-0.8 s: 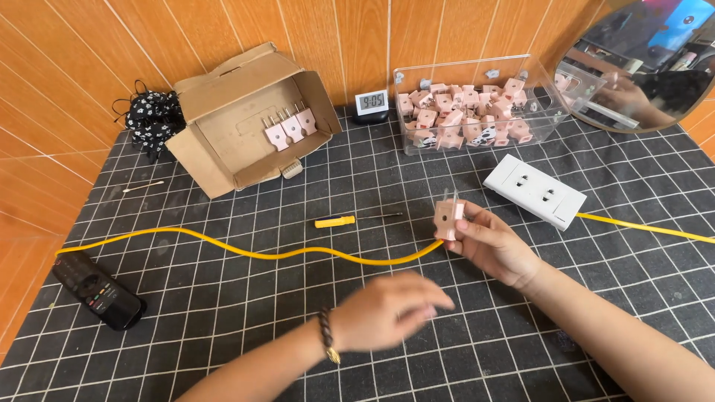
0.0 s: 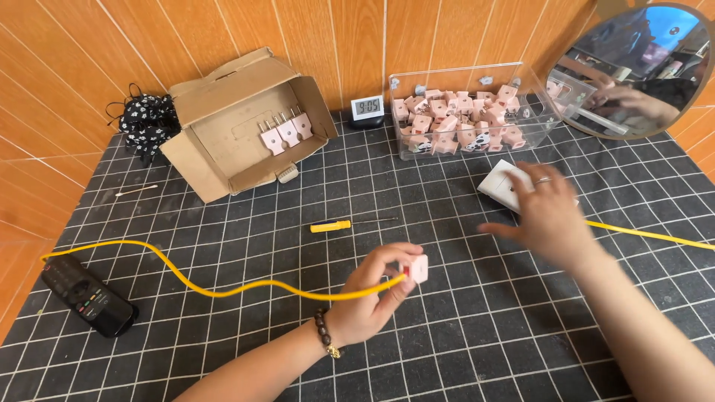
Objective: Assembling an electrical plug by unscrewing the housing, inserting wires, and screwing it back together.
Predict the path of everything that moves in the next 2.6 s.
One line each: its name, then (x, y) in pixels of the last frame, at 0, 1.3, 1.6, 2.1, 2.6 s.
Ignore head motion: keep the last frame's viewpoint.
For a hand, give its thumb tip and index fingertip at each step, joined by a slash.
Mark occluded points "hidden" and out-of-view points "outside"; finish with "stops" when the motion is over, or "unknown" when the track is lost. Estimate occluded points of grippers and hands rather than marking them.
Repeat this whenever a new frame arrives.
pink plug with yellow cable: (417, 269) (409, 251) (410, 249) (409, 253) (410, 255)
white power strip: (518, 192) (436, 261) (435, 258) (431, 254) (429, 256)
left hand: (408, 281)/(411, 263) (415, 261)/(408, 246) (414, 259)/(407, 244) (416, 290)/(414, 237) (417, 292)/(407, 220)
right hand: (481, 232)/(506, 173) (425, 292)/(417, 236) (426, 293)/(419, 235) (426, 294)/(426, 221) (427, 294)/(429, 219)

